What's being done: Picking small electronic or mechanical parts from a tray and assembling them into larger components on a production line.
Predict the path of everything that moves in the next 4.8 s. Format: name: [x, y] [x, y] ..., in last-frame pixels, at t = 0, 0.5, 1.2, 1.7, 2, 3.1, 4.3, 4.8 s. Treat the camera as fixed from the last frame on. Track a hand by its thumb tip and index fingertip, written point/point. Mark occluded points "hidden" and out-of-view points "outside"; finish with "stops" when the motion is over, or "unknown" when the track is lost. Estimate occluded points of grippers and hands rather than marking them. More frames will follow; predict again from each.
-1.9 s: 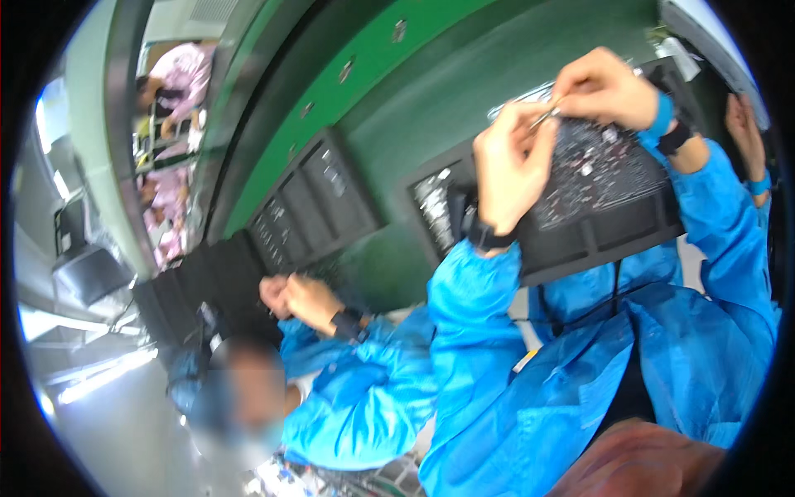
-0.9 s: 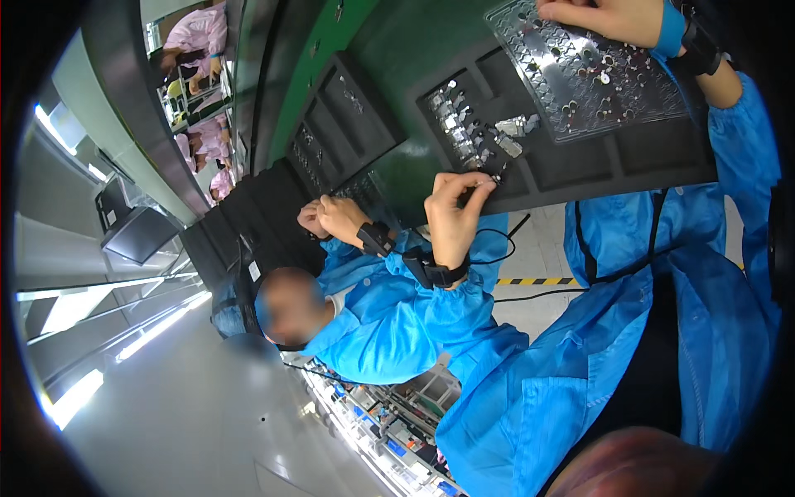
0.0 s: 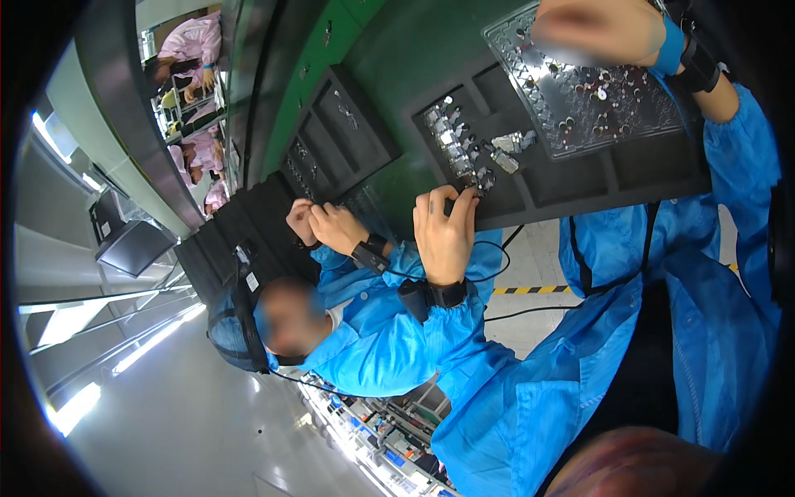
small metal module with black flex tab: [328, 34] [328, 34] [361, 4] [326, 63] [394, 11] [532, 6] [576, 29] [573, 51]
left hand: [472, 202]/[470, 189] [377, 92]/[374, 84] [364, 10]/[351, 8] [381, 49]/[345, 29] [441, 18]/[429, 5] [534, 37]/[527, 30] [556, 47]/[554, 43] [546, 51]/[543, 48]
right hand: [550, 38]/[553, 31] [546, 25]/[547, 21] [546, 27]/[545, 19] [530, 45]/[532, 29] [530, 40]/[538, 28] [549, 9]/outside unknown

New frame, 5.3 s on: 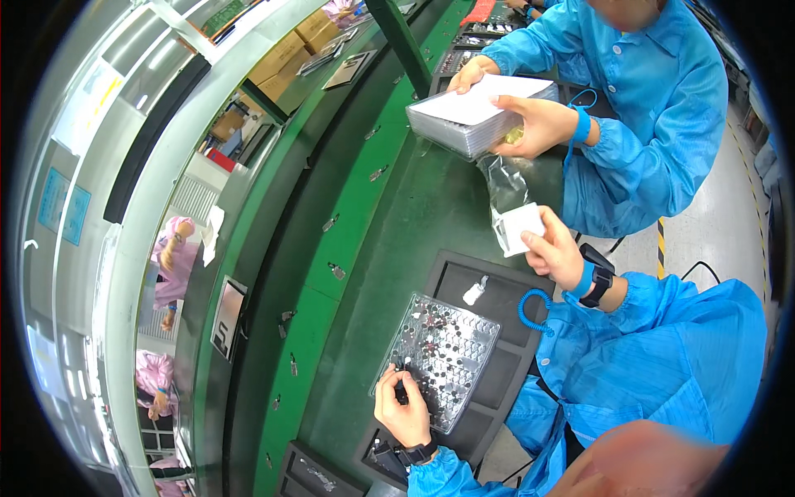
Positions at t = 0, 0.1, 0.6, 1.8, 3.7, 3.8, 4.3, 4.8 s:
clear tape strip with paper label: [512, 209] [517, 204] [502, 194] [503, 193] [493, 126] [486, 129] [477, 130] [463, 124]
right hand: [518, 236]/[516, 221] [523, 224]/[520, 213] [514, 185]/[513, 171] [495, 179]/[493, 193] [501, 100]/[488, 98] [491, 109]/[478, 109] [462, 121]/[453, 129] [449, 102]/[443, 114]

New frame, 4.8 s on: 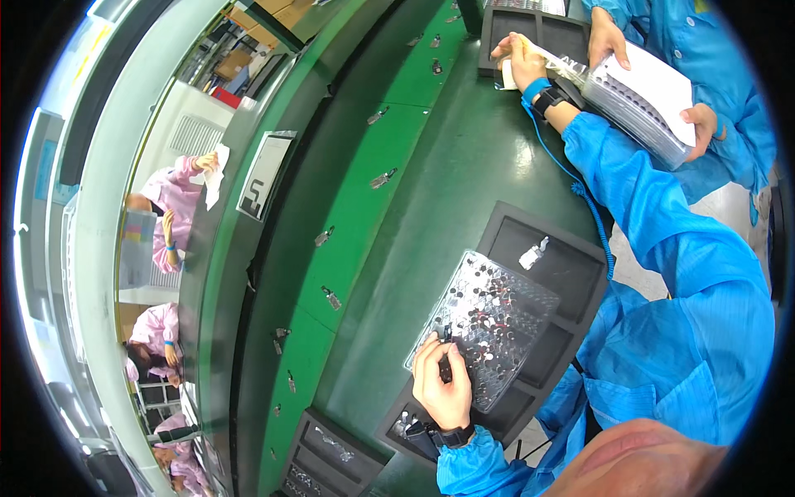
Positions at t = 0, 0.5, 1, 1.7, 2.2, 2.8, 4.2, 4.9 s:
small metal module with black flex tab: [443, 348] [448, 343] [445, 339] [449, 333] [449, 334] [444, 334] [445, 330] [433, 338]
clear tape strip with paper label: [522, 60] [483, 29] [407, 56] [559, 241] [616, 155] [632, 126] hidden [494, 401]
left hand: [451, 349]/[448, 346] [449, 349]/[445, 347] [451, 345]/[447, 343] [441, 338]/[436, 335] [456, 338]/[452, 335] [454, 337]/[449, 334] [452, 325]/[447, 322] [419, 353]/[412, 349]
right hand: [511, 34]/[501, 45] [421, 28]/[416, 43] [437, 97]/[434, 94] [499, 219]/[502, 204] [599, 150]/[591, 89] [641, 103]/[603, 71] unknown

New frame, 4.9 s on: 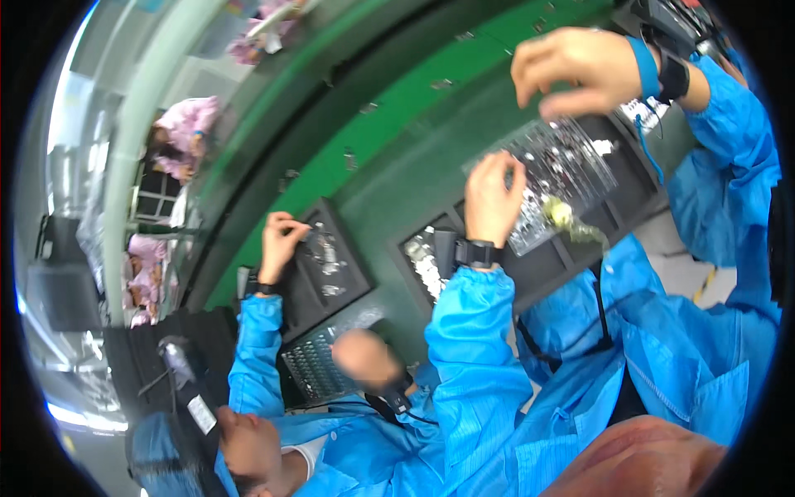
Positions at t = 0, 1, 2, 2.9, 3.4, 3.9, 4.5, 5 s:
small metal module with black flex tab: [511, 168] [509, 169] [512, 173] [524, 174] [524, 183] [527, 161] [519, 172] [512, 188]
clear tape strip with paper label: [565, 217] outside [129, 3] hidden hidden hidden hidden hidden
left hand: [491, 174]/[485, 171] [518, 166]/[510, 164] [529, 175]/[523, 172] [532, 172]/[526, 169] [528, 184]/[523, 182] [529, 168]/[525, 165] [529, 175]/[523, 168] [521, 185]/[515, 181]

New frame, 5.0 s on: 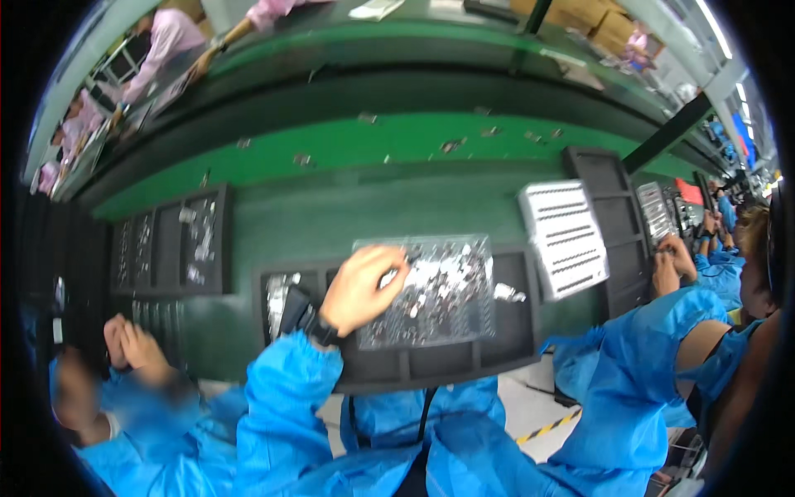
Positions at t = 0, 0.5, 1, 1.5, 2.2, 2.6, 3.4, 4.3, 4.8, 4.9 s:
small metal module with black flex tab: [394, 272] [409, 258] [405, 277] [398, 280] [406, 269] [410, 267] [397, 274] [389, 236] [406, 243] [410, 244]
left hand: [404, 274]/[400, 267] [417, 265]/[415, 258] [415, 278]/[414, 270] [406, 278]/[406, 271] [413, 274]/[414, 264] [416, 271]/[416, 262] [407, 272]/[403, 269] [394, 251]/[390, 241] [400, 258]/[397, 249] [403, 260]/[402, 252]
right hand: [704, 267]/[699, 255] [607, 389]/[582, 389] [679, 262]/[672, 282] [657, 264]/[663, 270] [674, 240]/[681, 238] [683, 247]/[691, 243] [673, 267]/[703, 253] [425, 240]/[418, 218] [414, 262]/[411, 251] [417, 259]/[415, 249]

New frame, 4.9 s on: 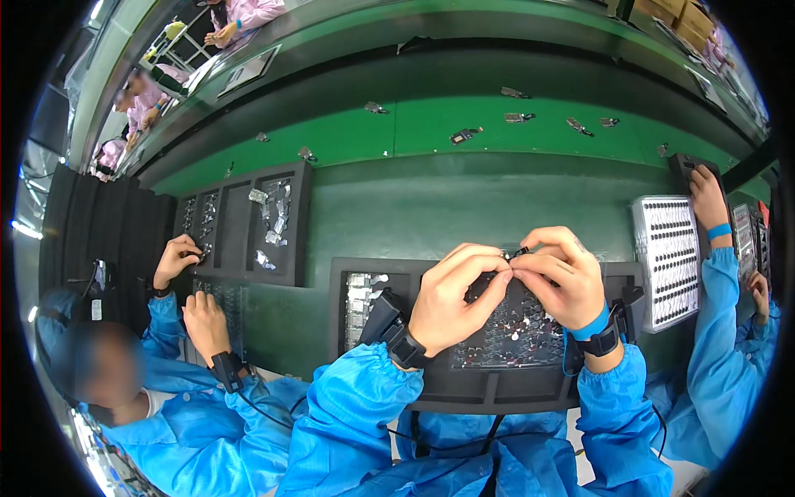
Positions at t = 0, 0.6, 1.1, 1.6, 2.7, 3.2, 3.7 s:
small metal module with black flex tab: [513, 255] [503, 241] [504, 245] [504, 250] [518, 271] stops
tiny coin motor with wires: hidden [529, 258] [531, 259] [533, 259] [524, 271] stops
left hand: [503, 273]/[503, 264] [491, 263]/[498, 249] [494, 263]/[499, 250] [495, 263]/[497, 236] [505, 279]/[510, 264] stops
right hand: [518, 272]/[518, 262] [535, 264]/[535, 258] [542, 259]/[532, 257] [539, 266]/[538, 265] [526, 275]/[530, 276] stops

